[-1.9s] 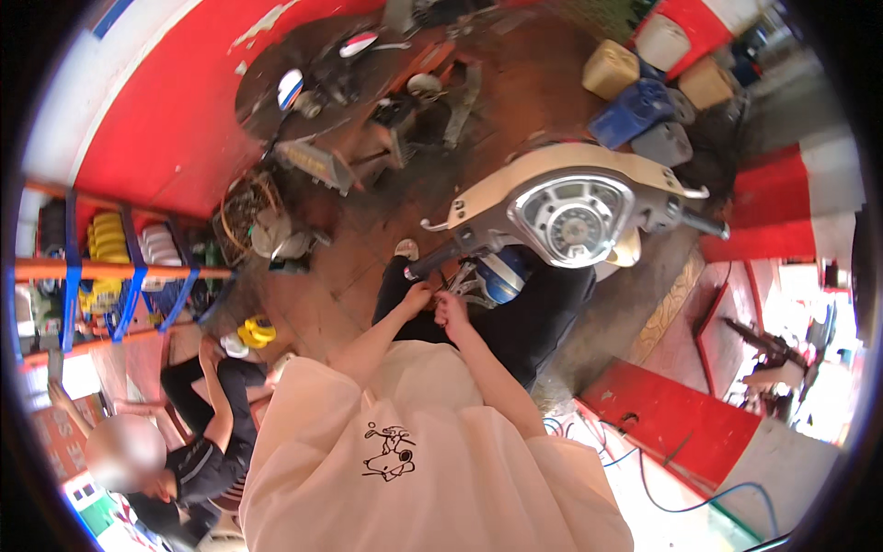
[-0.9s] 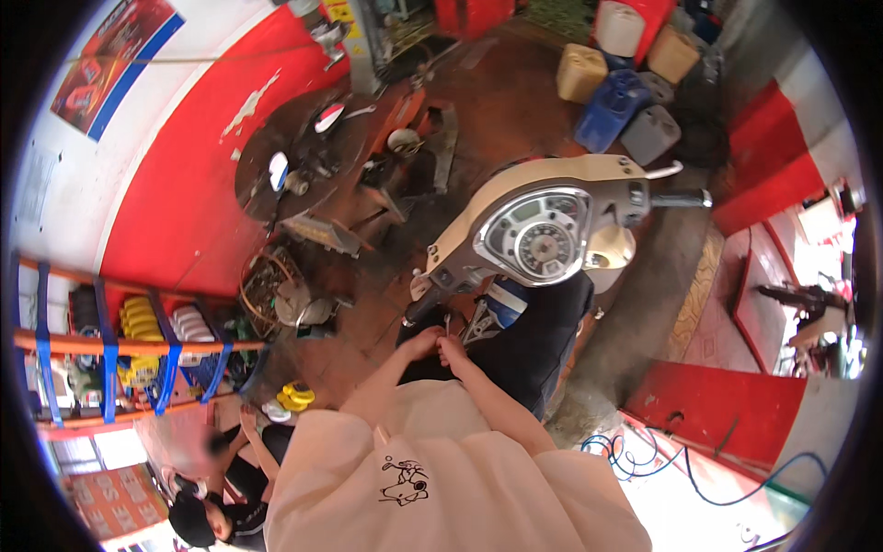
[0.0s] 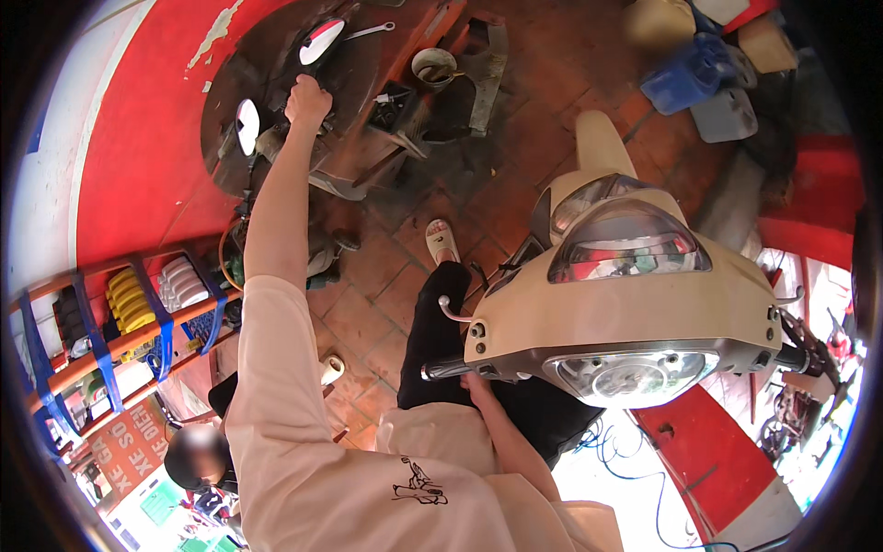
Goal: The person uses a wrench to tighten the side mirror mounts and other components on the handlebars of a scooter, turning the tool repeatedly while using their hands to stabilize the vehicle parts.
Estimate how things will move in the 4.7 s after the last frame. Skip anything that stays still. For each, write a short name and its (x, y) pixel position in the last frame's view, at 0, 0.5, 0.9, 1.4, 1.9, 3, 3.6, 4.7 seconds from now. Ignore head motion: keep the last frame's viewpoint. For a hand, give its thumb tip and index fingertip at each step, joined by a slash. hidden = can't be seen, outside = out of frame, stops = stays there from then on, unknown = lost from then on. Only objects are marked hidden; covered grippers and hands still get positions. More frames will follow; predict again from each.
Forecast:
black scooter side mirror: (320, 44) (303, 75) (454, 426) (833, 288) (810, 116) (739, 67) (726, 47) (762, 313)
small steel wrench: (473, 335) (472, 338) (469, 330) (459, 316) stops
left hand: (322, 91)/(305, 86) (315, 152)/(330, 149) (461, 449)/(469, 435) (784, 368)/(756, 375) (839, 219)/(814, 243) (792, 163)/(787, 162) (783, 144)/(778, 150) (813, 344)/(802, 325)
right hand: (461, 363)/(462, 368) (460, 346)/(461, 351) (455, 339)/(458, 343) (448, 332)/(446, 335) stops

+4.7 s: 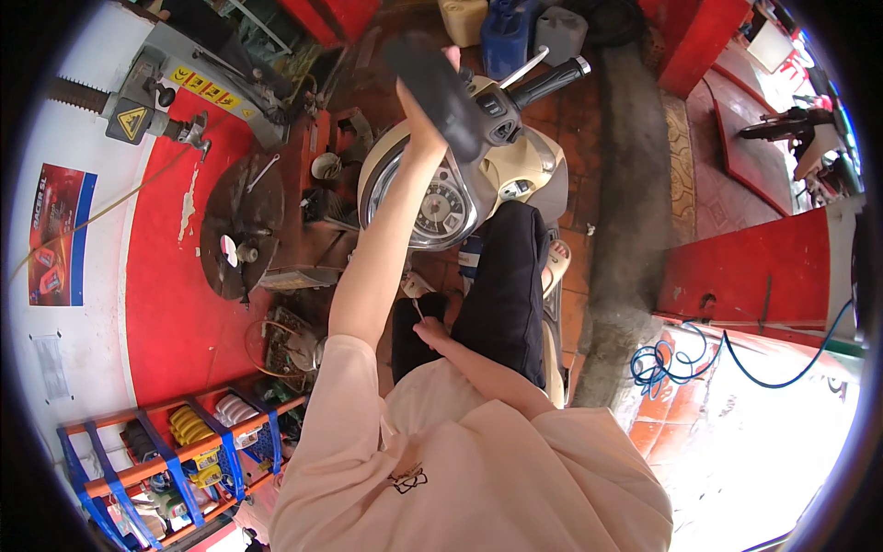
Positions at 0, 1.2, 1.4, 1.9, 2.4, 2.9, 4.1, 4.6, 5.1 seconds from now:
black scooter side mirror: (436, 94) (442, 11) (442, 50) (320, 66) (400, 64) (439, 9) (311, 89) (355, 91) (442, 26)
left hand: (462, 50)/(457, 59) (455, 3)/(455, 30) (442, 5)/(449, 22) (393, 42)/(399, 52) (433, 37)/(433, 54) (443, 1)/(453, 21) (371, 40)/(404, 57) (431, 35)/(439, 65) (462, 20)/(458, 42)

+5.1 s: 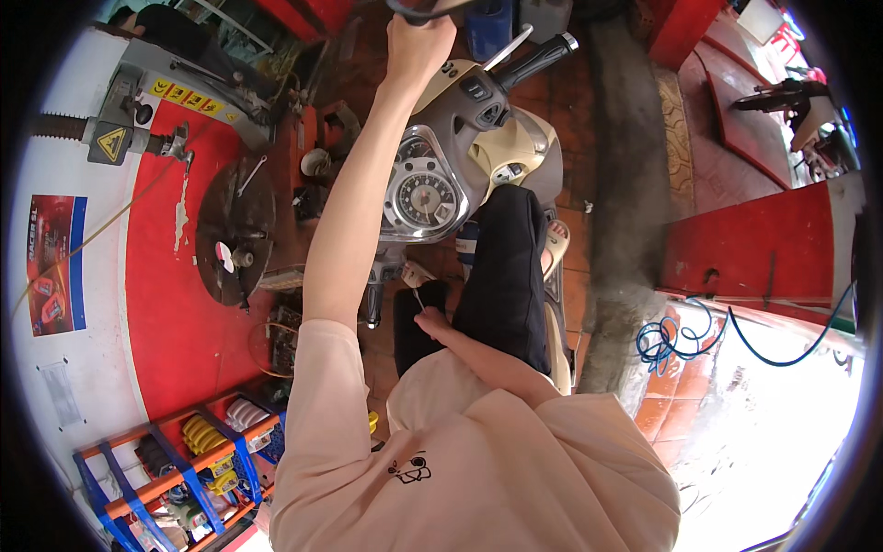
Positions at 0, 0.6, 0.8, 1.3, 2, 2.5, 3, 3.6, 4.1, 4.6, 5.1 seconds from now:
black scooter side mirror: (425, 8) (418, 50) outside outside outside outside (432, 25) (434, 21) (308, 79) (339, 10) (340, 92)
left hand: (446, 0)/(443, 24) outside/(432, 8) outside/(388, 14) outside/(448, 30) outside/(450, 13) (451, 9)/(453, 31) (428, 24)/(437, 41) (433, 26)/(443, 42) (395, 23)/(423, 26) (402, 9)/(426, 10) (413, 34)/(428, 39)

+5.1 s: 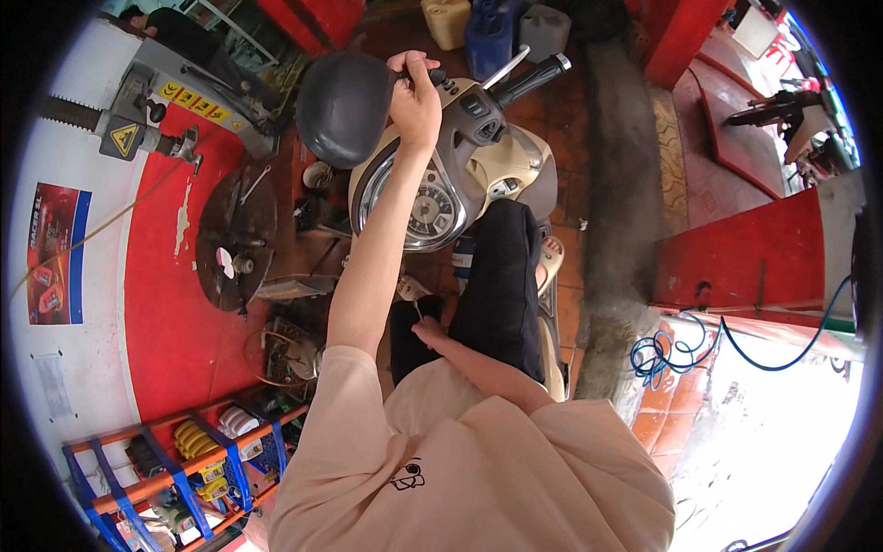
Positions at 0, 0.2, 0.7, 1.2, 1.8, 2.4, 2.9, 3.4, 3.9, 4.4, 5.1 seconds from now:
black scooter side mirror: (345, 108) (349, 108) (415, 7) (446, 8) (453, 3) (434, 15) (438, 20) (440, 19) (442, 17) hidden hidden
small steel wrench: (418, 310) (420, 312) (399, 319) (501, 211) (482, 80) (468, 81) (465, 92) (464, 100) (472, 83) (472, 85) (456, 91)
left hand: (414, 54)/(427, 59) (396, 51)/(427, 69) (444, 8)/(443, 42) (462, 9)/(453, 44) (467, 12)/(457, 44) (459, 7)/(441, 42) (454, 5)/(453, 28) (449, 14)/(446, 32) (456, 12)/(438, 38) (444, 4)/(443, 41) (438, 4)/(439, 36)
right hand: (412, 326)/(419, 327) (414, 326)/(421, 327) (408, 328)/(412, 327) (515, 229)/(508, 216) (497, 85)/(497, 80) (476, 87)/(483, 79) (485, 100)/(481, 96) (474, 106)/(470, 101) (485, 83)/(493, 86) (488, 87)/(499, 89) (474, 99)/(483, 93)

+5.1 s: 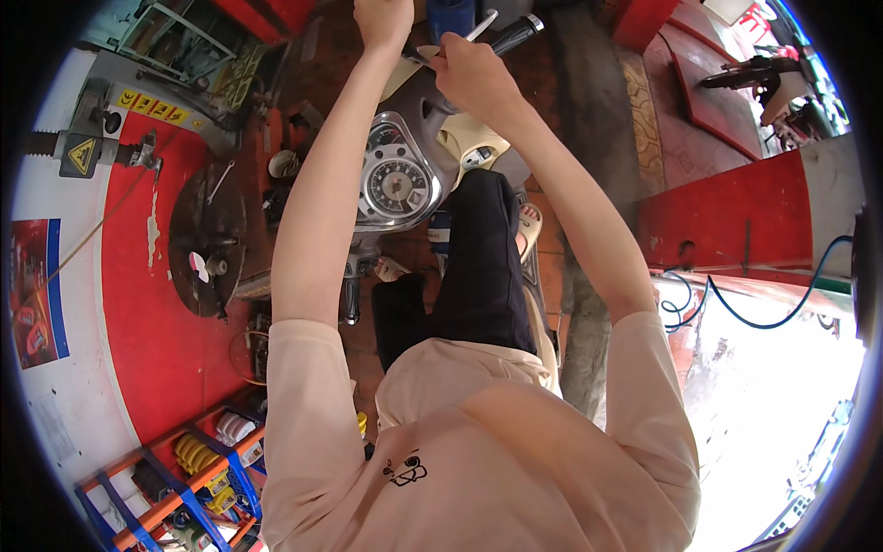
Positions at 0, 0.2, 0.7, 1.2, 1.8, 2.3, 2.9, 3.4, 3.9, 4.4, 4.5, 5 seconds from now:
black scooter side mirror: hidden hidden (406, 5) outside outside outside outside outside hidden hidden hidden outside
small steel wrench: (421, 59) (427, 55) (436, 46) (434, 39) (428, 38) (438, 42) (419, 36) (461, 15) (444, 48) (435, 51) (437, 52) (438, 17)
left hand: outside/(400, 5) outside/(403, 4) outside/(409, 3) outside/(408, 5) outside/(414, 17) outside/(407, 15) outside/(411, 1) outside outside/(412, 7) outside/(410, 1) outside (425, 6)/(416, 5)
right hand: (441, 66)/(450, 60) (445, 59)/(450, 54) (447, 43)/(453, 35) (448, 33)/(453, 29) (443, 37)/(439, 30) (455, 40)/(449, 35) (439, 22)/(426, 19) (492, 19)/(466, 5) (467, 54)/(460, 48) (454, 58)/(453, 49) (460, 56)/(461, 46) outside

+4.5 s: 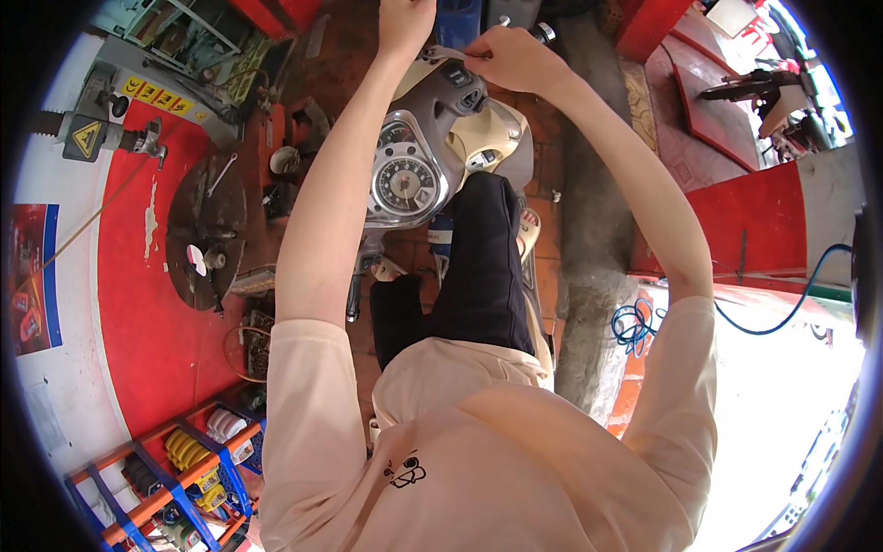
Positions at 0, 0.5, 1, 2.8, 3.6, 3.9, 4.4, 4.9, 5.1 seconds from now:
small steel wrench: (453, 54) (457, 19) outside outside (461, 55) (449, 53) (455, 49) (474, 49) (474, 51)
left hand: outside (445, 8)/(436, 6) (425, 62)/(413, 24) (407, 18)/(416, 6) outside/(432, 19) outside/(425, 17) outside/(438, 19) outside/(431, 16) outside/(429, 19)
right hand: (475, 59)/(476, 49) outside outside outside/(422, 0) (484, 65)/(477, 58) (470, 62)/(466, 55) (468, 47)/(478, 44) (467, 18)/(485, 20) (468, 14)/(485, 18)

